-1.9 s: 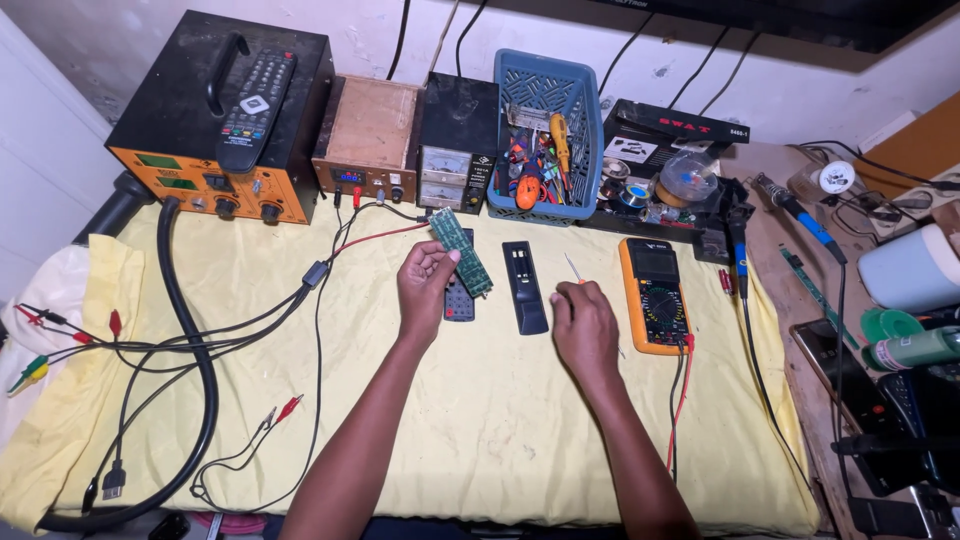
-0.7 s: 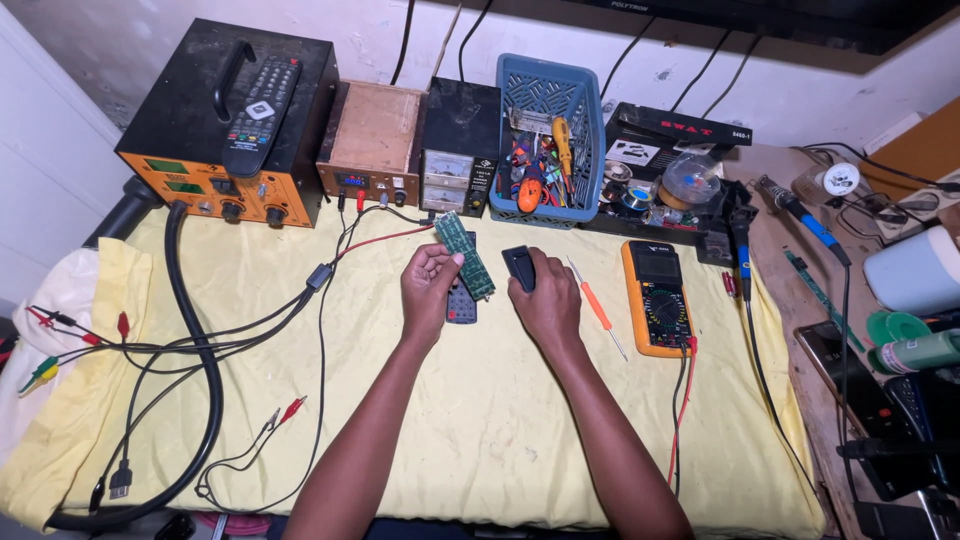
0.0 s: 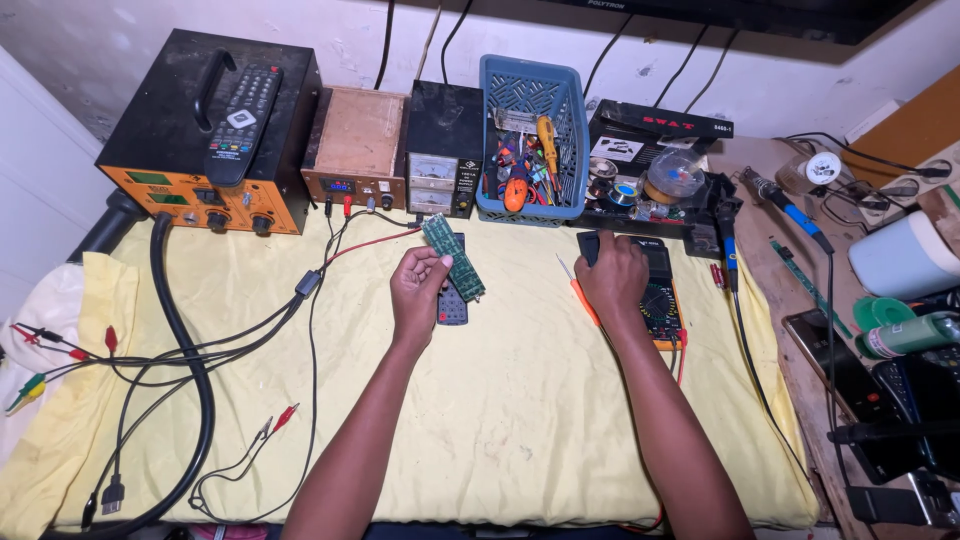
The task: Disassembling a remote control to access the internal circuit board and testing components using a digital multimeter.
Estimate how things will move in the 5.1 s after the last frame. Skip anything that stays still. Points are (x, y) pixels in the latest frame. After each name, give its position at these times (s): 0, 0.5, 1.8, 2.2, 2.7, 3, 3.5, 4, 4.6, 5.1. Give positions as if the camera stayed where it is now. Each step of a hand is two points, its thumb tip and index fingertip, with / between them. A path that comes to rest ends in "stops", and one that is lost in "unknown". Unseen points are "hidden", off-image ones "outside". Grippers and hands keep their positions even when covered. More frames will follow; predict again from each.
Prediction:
green circuit board: (453, 258) (454, 259) (455, 262) (475, 279) (497, 279) (498, 277) (501, 283) (505, 280) (483, 244) (486, 245)
black remote back cover: (591, 251) (597, 269) stops
remote front shell with keypad: (451, 294) (451, 294) (451, 294) (451, 294) (454, 273) (464, 276) (443, 283) stops
small orange screwdriver: (585, 303) (575, 285) (547, 182) stops
left hand: (448, 257)/(442, 253) (448, 258)/(442, 253) (451, 260)/(447, 256) (468, 270)/(470, 265) (467, 296)/(435, 253) (458, 303)/(455, 260) (472, 276)/(469, 258) (472, 277)/(463, 245) (505, 296)/(501, 289) (508, 298)/(503, 293)
right hand: (584, 261)/(602, 239) (583, 264)/(588, 254) (493, 263)/(486, 252) (479, 297)/(483, 278) (506, 292)/(519, 262) (515, 289)/(515, 269) (529, 283)/(520, 270) (535, 280)/(546, 262) (502, 263)/(504, 245) (504, 277)/(507, 261)

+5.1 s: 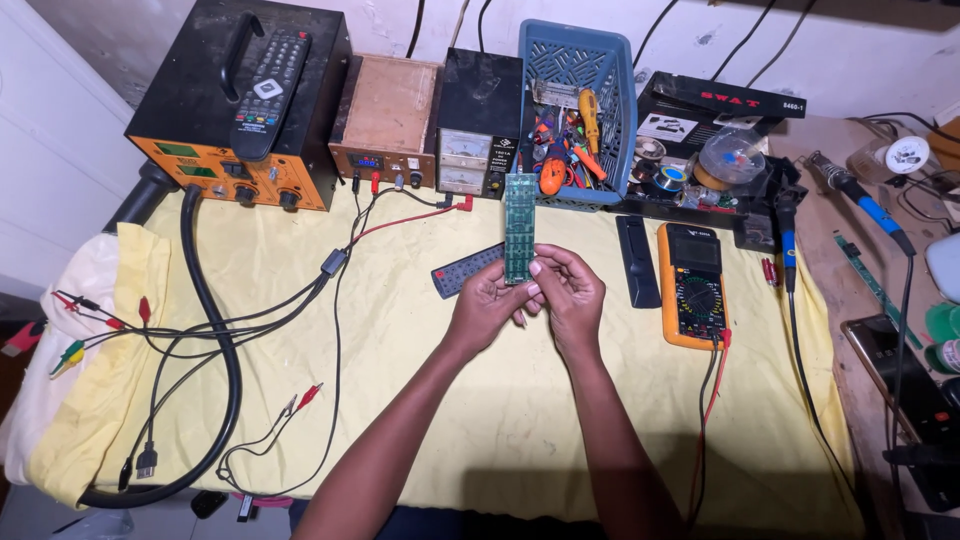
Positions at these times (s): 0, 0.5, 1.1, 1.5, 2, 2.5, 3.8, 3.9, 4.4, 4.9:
green circuit board: (519, 229) (523, 231) (534, 241) (534, 242) (499, 243) (495, 246) (552, 298) (547, 293) (521, 265) (535, 287)
remote front shell with keypad: (470, 270) (470, 270) (470, 270) (470, 270) (470, 270) (470, 270) (534, 257) (554, 261) (617, 258) (633, 251)
left hand: (540, 288)/(535, 282) (541, 289)/(537, 279) (544, 295)/(541, 286) (542, 297)/(543, 284) (504, 252)/(514, 232) (501, 257)/(508, 232) (543, 282)/(512, 247) (564, 280)/(537, 250) (588, 278)/(575, 251) (561, 333)/(562, 301)
right hand: (536, 265)/(540, 247) (537, 266)/(543, 248) (536, 269)/(539, 253) (535, 268)/(537, 254) (502, 280)/(505, 266) (494, 287)/(505, 257) (564, 292)/(561, 277) (576, 289)/(571, 266) (601, 284)/(633, 254) (625, 274)/(655, 248)

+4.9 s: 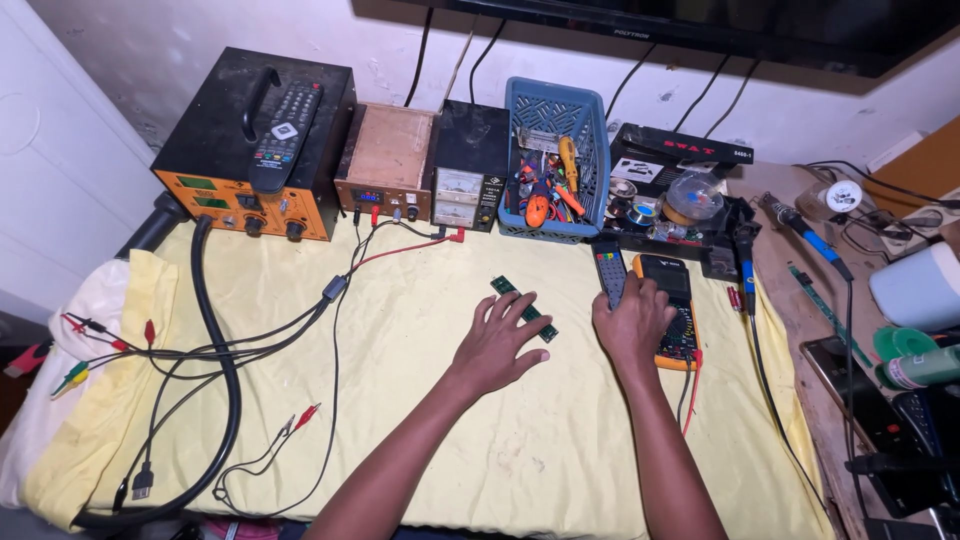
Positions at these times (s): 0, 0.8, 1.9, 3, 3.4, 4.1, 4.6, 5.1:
green circuit board: (523, 309) (495, 292) (484, 292) (486, 290) (486, 291) (488, 286) stops
orange digital multimeter: (670, 307) (670, 307) (678, 304) (580, 268) (580, 273) stops
left hand: (549, 352)/(548, 323) (524, 318)/(490, 274) (503, 324)/(474, 276) (504, 314)/(475, 274) (505, 317)/(476, 274) (473, 313)/(475, 281) stops
right hand: (605, 300)/(632, 276) (559, 388)/(558, 366) (651, 335)/(706, 314) (538, 308)/(607, 268) (541, 314)/(600, 270) (551, 318)/(586, 279) (544, 304)/(564, 273) (603, 332)/(623, 298)

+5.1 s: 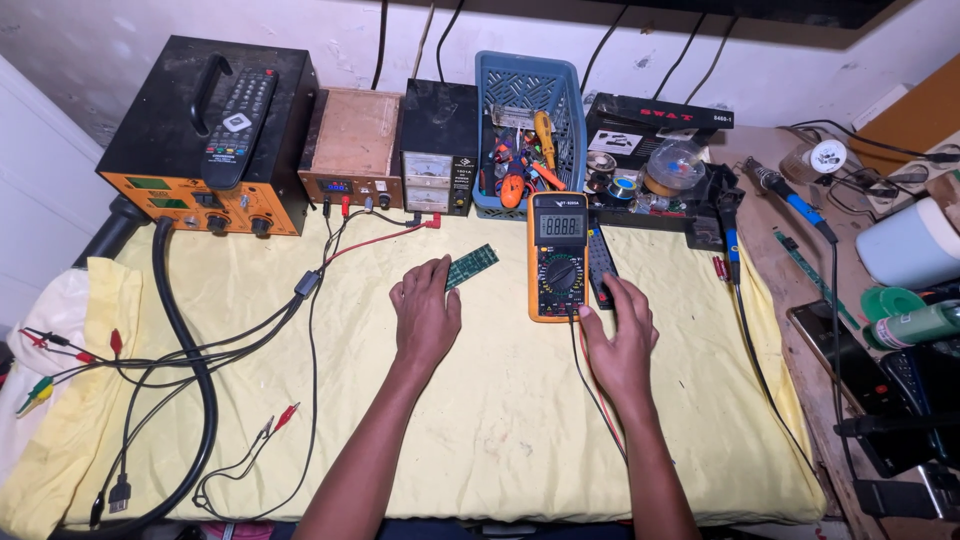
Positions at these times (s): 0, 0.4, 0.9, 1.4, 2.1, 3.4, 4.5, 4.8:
red test probe with lead: (605, 405) (605, 405) (589, 374) (589, 342) hidden (594, 386) (617, 431) (632, 461)
black test probe with lead: (582, 372) (582, 372) (582, 375) (577, 353) hidden (583, 377) (618, 418) (633, 439)
left hand: (453, 294)/(448, 260) (454, 293)/(447, 260) (457, 290)/(447, 266) (459, 292)/(445, 265) (543, 319)/(528, 278) (541, 319)/(526, 278) (645, 502)/(647, 511) (644, 451)/(647, 473)
right hand: (584, 311)/(603, 275) (602, 346)/(601, 331) (588, 402)/(600, 398) (586, 352)/(593, 346) (555, 280)/(577, 277) (578, 291)/(579, 274) (628, 429)/(616, 403) (669, 469)/(627, 444)

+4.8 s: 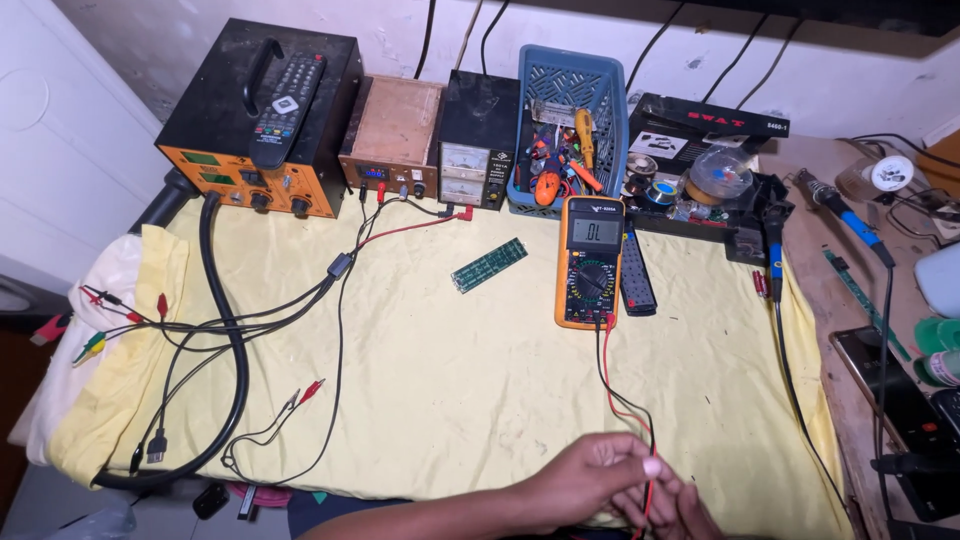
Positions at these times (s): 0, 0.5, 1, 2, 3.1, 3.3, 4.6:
red test probe with lead: (650, 472) (680, 517) (579, 390) (503, 246) (515, 264) (513, 262) (520, 252)
black test probe with lead: (653, 450) (705, 411) (546, 393) (434, 245) (456, 263) (455, 260) (466, 275)
left hand: (663, 464)/(664, 486) outside (562, 404)/(570, 400) (433, 240)/(448, 244) (466, 259)/(473, 270) (467, 259)/(474, 269) (475, 268)/(486, 277)
right hand: (688, 485)/(645, 455) (789, 463)/(752, 472) (560, 381)/(530, 351) (488, 287)/(492, 270) (516, 288)/(505, 284) (516, 287)/(504, 282) (489, 294)/(510, 278)

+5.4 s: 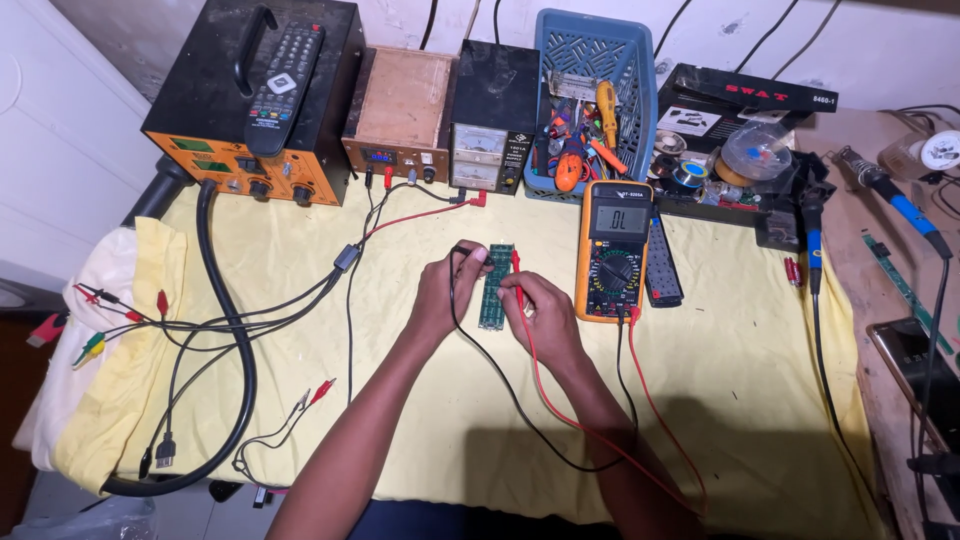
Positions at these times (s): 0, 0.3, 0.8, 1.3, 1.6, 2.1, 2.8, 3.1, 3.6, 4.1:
red test probe with lead: (518, 276) (534, 261) (537, 277) stops
right hand: (500, 291)/(498, 285) (534, 270)/(528, 244) (525, 270)/(520, 259) stops

